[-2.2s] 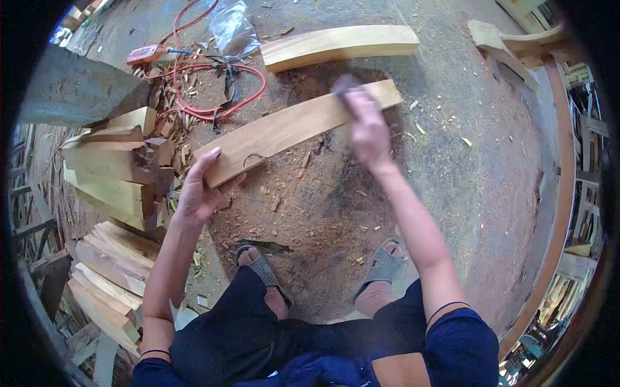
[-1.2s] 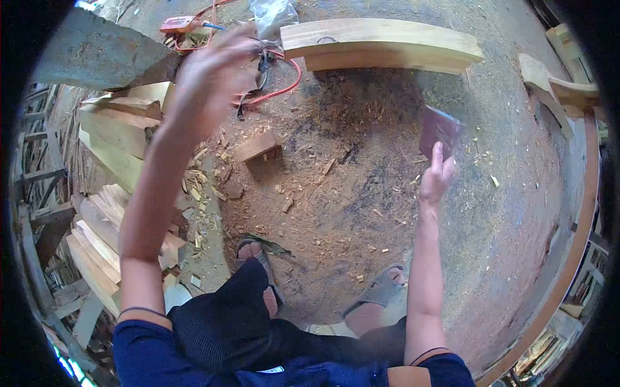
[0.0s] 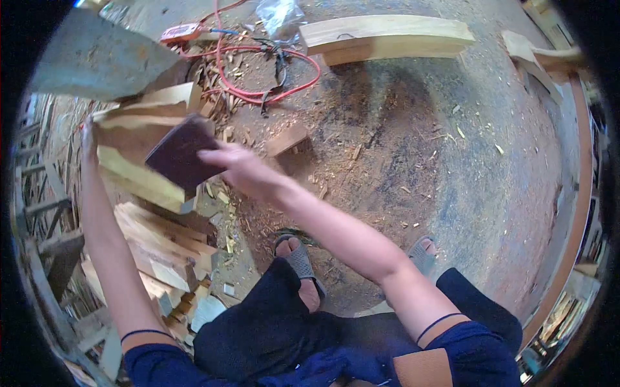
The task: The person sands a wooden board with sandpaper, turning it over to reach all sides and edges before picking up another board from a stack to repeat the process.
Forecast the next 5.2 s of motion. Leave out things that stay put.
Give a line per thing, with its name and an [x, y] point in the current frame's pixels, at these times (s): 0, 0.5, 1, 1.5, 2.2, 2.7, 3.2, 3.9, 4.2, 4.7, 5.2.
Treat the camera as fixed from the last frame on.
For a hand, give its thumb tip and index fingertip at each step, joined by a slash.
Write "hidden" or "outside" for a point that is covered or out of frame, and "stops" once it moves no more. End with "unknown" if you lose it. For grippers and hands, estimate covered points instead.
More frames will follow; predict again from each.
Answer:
folded dark maroon sandpaper: [186, 153] [402, 117] [445, 101] [419, 100] [462, 87] [336, 113] [438, 90] [436, 109] [305, 152] [445, 90] [388, 89]
curved tan board with dark end: [138, 140] [264, 92] [367, 110] [370, 114] [385, 102] [369, 103] [356, 115] [362, 117] [369, 118] [365, 104] [357, 105]
left hand: [90, 119]/[92, 118] [127, 85]/[135, 78] [299, 104]/[303, 102] [282, 99]/[303, 106] [343, 129]/[348, 76] [268, 98]/[299, 107] [276, 125]/[281, 120] [280, 103]/[307, 107] [269, 103]/[304, 112] [316, 138]/[308, 105] [308, 139]/[306, 104]
right hand: [206, 153]/[196, 146] [415, 123]/[398, 109] [443, 112]/[444, 103] [414, 115]/[415, 99] [461, 101]/[460, 93] [357, 135]/[355, 105] [437, 104]/[438, 95] [431, 115]/[434, 103] [317, 173]/[307, 142] [449, 104]/[449, 89] [397, 112]/[384, 90]

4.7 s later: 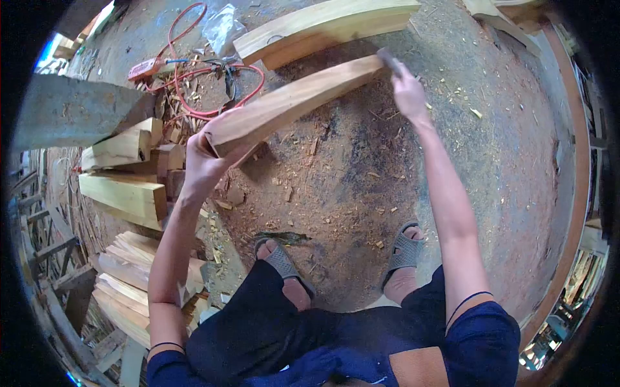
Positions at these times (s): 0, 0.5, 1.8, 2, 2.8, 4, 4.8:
folded dark maroon sandpaper: [389, 62] [305, 78] [415, 77] [405, 88] [270, 151] [196, 172] [432, 64]
curved tan board with dark end: [295, 99] [290, 102] outside outside [328, 5] stops
long curved yellow-green board: [121, 194] [121, 194] [121, 194] [121, 194] [121, 194] [151, 186] [306, 101]
left hand: [245, 144]/[235, 115] [242, 146]/[237, 114] outside/[276, 1] [259, 2]/[258, 4] [80, 170]/[78, 170] [87, 189]/[85, 185] [189, 134]/[202, 124]
right hand: [396, 75]/[394, 60] [321, 98]/[300, 80] [423, 92]/[419, 79] [416, 102]/[413, 84] [285, 151]/[274, 141] [214, 179]/[207, 163] [434, 76]/[432, 65]

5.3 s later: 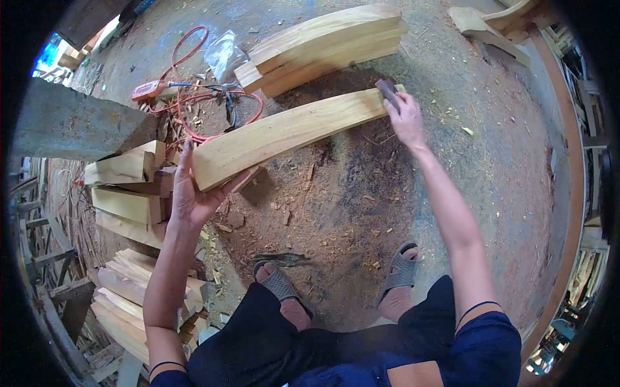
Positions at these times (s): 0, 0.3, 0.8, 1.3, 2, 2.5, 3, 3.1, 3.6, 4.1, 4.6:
folded dark maroon sandpaper: [389, 94] [212, 189] [283, 113] [377, 89] [247, 145] [374, 99] [415, 92] [431, 81] [264, 132] [302, 109] [374, 92]
long curved yellow-green board: [294, 128] [303, 124] [299, 122] [293, 123] [280, 135] [284, 137] [292, 135] [285, 126] [287, 123] [281, 135] [284, 141]
left hand: [187, 143]/[219, 141] [178, 154]/[217, 147] [175, 146]/[218, 143] [179, 146]/[220, 146] [184, 161]/[221, 153] [201, 160]/[229, 160] [213, 166]/[223, 160] [206, 161]/[214, 150] [213, 181]/[210, 154] [190, 162]/[213, 163] [201, 174]/[217, 172]
right hand: [385, 105]/[390, 96] [231, 188]/[217, 172] [302, 124]/[294, 111] [372, 101]/[369, 86] [255, 165]/[248, 136] [365, 113]/[369, 98] [407, 98]/[410, 96] [427, 86]/[427, 92] [290, 140]/[277, 122] [307, 126]/[307, 108] [370, 100]/[374, 88]

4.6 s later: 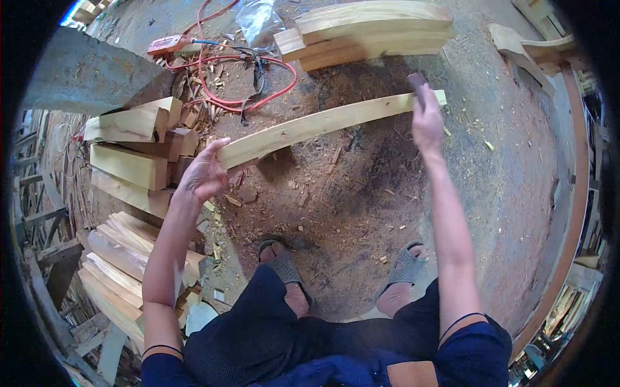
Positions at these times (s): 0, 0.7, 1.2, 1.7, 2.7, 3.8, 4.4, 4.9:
folded dark maroon sandpaper: [418, 89] [290, 140] [321, 116] [411, 92] [426, 98] [435, 110] [255, 180] [155, 189]
long curved yellow-green board: [329, 120] [333, 118] [327, 122] [329, 125] [326, 114] [378, 67] [383, 69] [383, 69]
curved golden-tan wooden board: [128, 165] [128, 165] [128, 165] [128, 165] [128, 165] [128, 165] [128, 165] [132, 179]
left hand: [223, 140]/[240, 141] [211, 116]/[235, 123] [214, 115]/[246, 124] [238, 136]/[246, 132] [241, 151]/[239, 119] [300, 71]/[305, 73] [91, 155]/[91, 152] [92, 146]/[91, 148]
right hand: [414, 97]/[418, 85] [309, 155]/[298, 130] [328, 138]/[327, 112] [409, 108]/[413, 90] [421, 111]/[411, 89] [436, 120]/[435, 111] [272, 171]/[264, 167] [162, 191]/[159, 182]

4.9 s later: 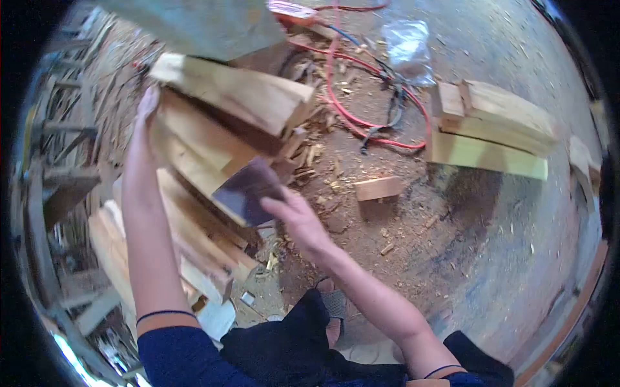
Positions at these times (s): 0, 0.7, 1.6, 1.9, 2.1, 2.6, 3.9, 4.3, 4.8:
folded dark maroon sandpaper: [250, 193] [403, 213] [527, 238] [484, 239] [518, 227] [506, 227] [538, 240] [524, 218] [512, 223]
curved golden-tan wooden board: [201, 150] [322, 170] [496, 228] [499, 232] [491, 232] [487, 232] [504, 244] [492, 242] [481, 230]
left hand: [156, 84]/[152, 85] [178, 120]/[177, 116] [467, 212]/[465, 190] [471, 200]/[465, 193] [464, 198]/[461, 199] [450, 191]/[462, 198] [468, 256]/[477, 221] [465, 230]/[460, 218] [433, 213]/[435, 216]
right hand: [264, 201]/[256, 184] [419, 226]/[417, 202] [523, 250]/[524, 243] [474, 256]/[490, 237] [508, 237]/[513, 227] [493, 241]/[503, 225] [531, 244]/[529, 238] [516, 227]/[524, 216] [500, 241]/[507, 227]

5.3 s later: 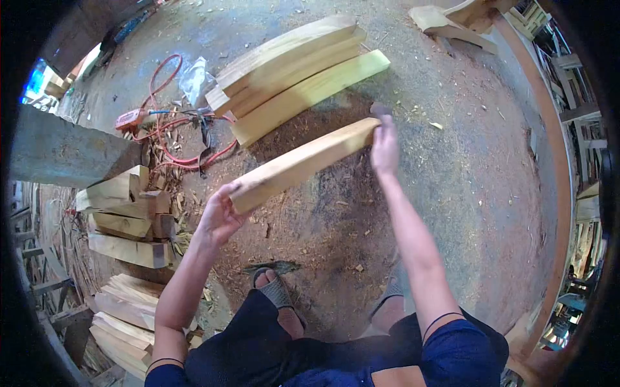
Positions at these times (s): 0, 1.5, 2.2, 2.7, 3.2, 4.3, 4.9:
folded dark maroon sandpaper: [382, 114] [375, 108] [316, 121] [384, 132] [330, 148] [287, 161] [354, 134]
curved golden-tan wooden board: [305, 161] [295, 152] [295, 149] [311, 88] stops
pale wooden board with wavy grain: [128, 250] [128, 250] [128, 250] [128, 250] [128, 250] [173, 209] [272, 166]
left hand: [235, 184]/[247, 180] [235, 174]/[240, 166] [246, 191]/[242, 160] [248, 109]/[254, 108] [140, 164]/[140, 151] [145, 235]/[180, 205] [186, 172]/[227, 157]
right hand: [376, 129]/[382, 116] [369, 120]/[371, 113] [323, 143]/[320, 123] [387, 136]/[385, 131] [334, 149]/[334, 143] [308, 151]/[275, 139] [366, 137]/[356, 135]

